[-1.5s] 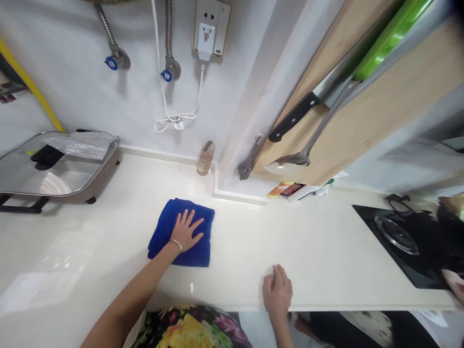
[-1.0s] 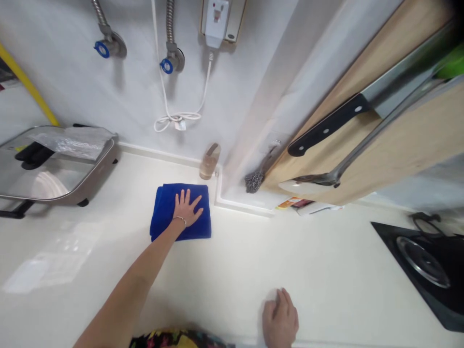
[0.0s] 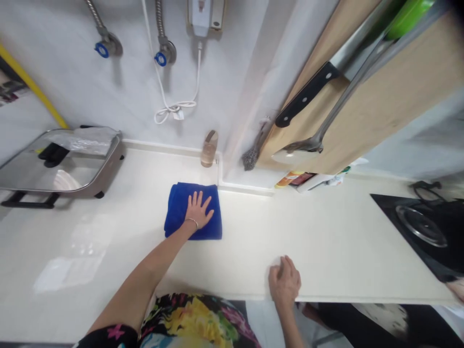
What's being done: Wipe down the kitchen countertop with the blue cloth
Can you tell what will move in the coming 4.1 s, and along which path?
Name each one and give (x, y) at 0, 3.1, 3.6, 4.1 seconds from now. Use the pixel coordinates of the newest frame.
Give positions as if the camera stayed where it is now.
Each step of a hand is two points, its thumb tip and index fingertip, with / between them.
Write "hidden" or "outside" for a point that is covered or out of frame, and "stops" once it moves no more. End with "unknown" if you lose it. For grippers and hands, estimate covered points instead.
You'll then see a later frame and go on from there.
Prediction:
blue cloth: (194, 211) (160, 180) (172, 202) (198, 227)
left hand: (213, 211)/(210, 197) (178, 179)/(179, 169) (191, 205)/(195, 192) (218, 232)/(222, 215)

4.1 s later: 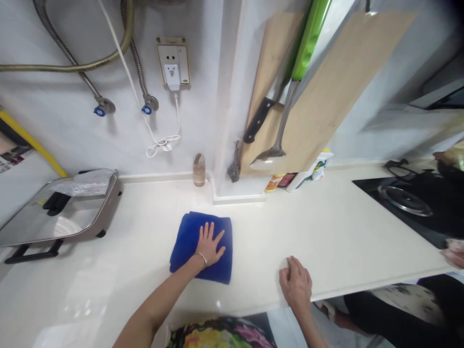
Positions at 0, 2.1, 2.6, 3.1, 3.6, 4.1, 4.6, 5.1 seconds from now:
blue cloth: (202, 246) (139, 201) (142, 208) (189, 226) (225, 241) (250, 226) (256, 225) (221, 263)
left hand: (223, 248)/(223, 230) (149, 194)/(148, 189) (155, 200)/(148, 194) (205, 225)/(201, 212) (243, 245)/(240, 227) (267, 227)/(259, 212) (274, 230)/(270, 216) (235, 266)/(235, 250)

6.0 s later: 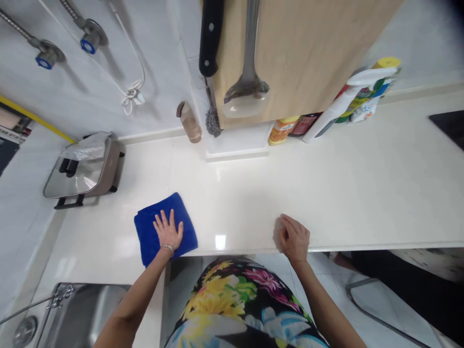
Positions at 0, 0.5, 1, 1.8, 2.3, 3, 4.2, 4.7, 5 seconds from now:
blue cloth: (165, 229) (247, 202) (257, 206) (255, 212) (276, 218) (330, 195) (351, 147) (317, 183) (295, 203)
left hand: (180, 223)/(171, 212) (266, 205)/(261, 188) (223, 194)/(221, 180) (199, 194)/(193, 184) stops
right hand: (284, 229)/(281, 219) (298, 228)/(296, 216) (260, 207)/(263, 194) (249, 207)/(257, 193) (266, 214)/(266, 198) (317, 188)/(320, 175) (336, 138)/(347, 129) (300, 178)/(308, 164) (278, 198)/(285, 183)

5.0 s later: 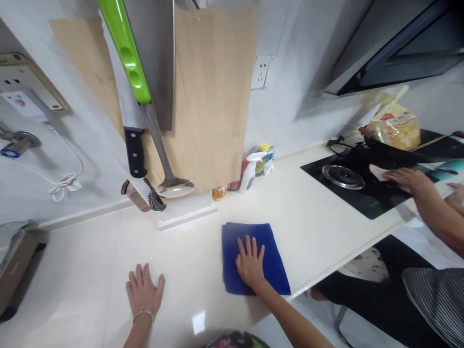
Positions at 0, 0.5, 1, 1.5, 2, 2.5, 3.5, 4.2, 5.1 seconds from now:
blue cloth: (253, 258) (250, 231) (242, 211) (244, 220) (245, 270) (280, 266) (249, 215) (237, 250) (233, 262)
left hand: (159, 276)/(145, 266) (158, 276)/(144, 267) (157, 276)/(144, 267) (158, 276)/(144, 267) (159, 275)/(145, 266) (162, 273)/(147, 264) (159, 276)/(145, 267) (159, 277)/(146, 267) (226, 292)/(229, 272)
right hand: (238, 256)/(239, 239) (239, 226)/(241, 213) (231, 207)/(234, 196) (233, 219)/(235, 207) (233, 273)/(228, 254) (272, 265)/(267, 247) (237, 211)/(242, 201) (224, 250)/(226, 234) (246, 275)/(246, 258)

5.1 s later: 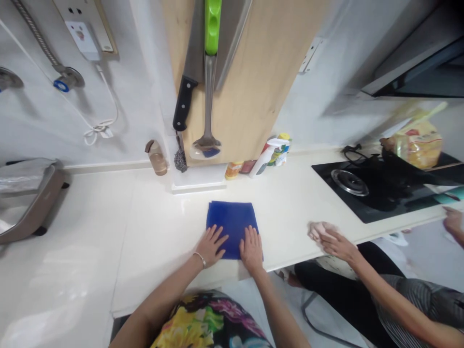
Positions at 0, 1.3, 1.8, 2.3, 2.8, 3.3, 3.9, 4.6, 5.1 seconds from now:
blue cloth: (233, 230) (224, 244) (229, 217) (180, 219) (181, 251) (222, 252) (224, 254) (253, 212) (255, 192)
left hand: (223, 251)/(228, 237) (134, 222)/(129, 212) (133, 223)/(128, 213) (134, 223)/(128, 213) (134, 220)/(128, 211) (134, 219)/(128, 210) (134, 218)/(128, 211) (149, 216)/(138, 211) (149, 216)/(137, 211)
right hand: (242, 241)/(245, 229) (217, 234)/(224, 222) (223, 208)/(229, 199) (168, 214)/(176, 201) (173, 249)/(176, 231) (220, 251)/(232, 236) (220, 250)/(228, 236) (248, 208)/(256, 200) (249, 187)/(258, 182)

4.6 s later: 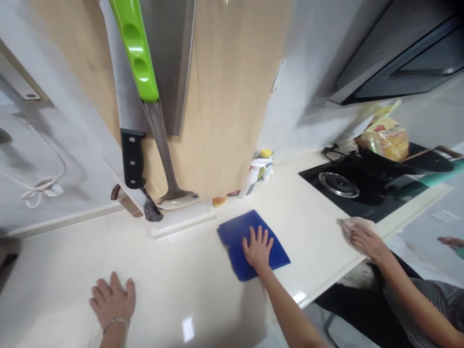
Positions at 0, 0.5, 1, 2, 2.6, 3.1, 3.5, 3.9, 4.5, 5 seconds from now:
blue cloth: (252, 244) (249, 217) (254, 239) (185, 316) (169, 323) (145, 321) (144, 319) (133, 339) (97, 330) (127, 259)
left hand: (128, 281)/(113, 276) (127, 281)/(112, 276) (132, 282)/(115, 275) (177, 307)/(175, 284) (163, 318)/(166, 294) (172, 296)/(173, 278) (171, 304)/(171, 282) (155, 328)/(155, 302) (124, 310)/(122, 289) (147, 251)/(146, 237)
right hand: (246, 240)/(252, 228) (243, 212)/(250, 204) (249, 239)/(255, 227) (178, 317)/(183, 290) (231, 317)/(226, 299) (238, 317)/(235, 301) (239, 316)/(236, 301) (238, 320)/(235, 303) (236, 319)/(236, 301) (231, 321)/(234, 298)

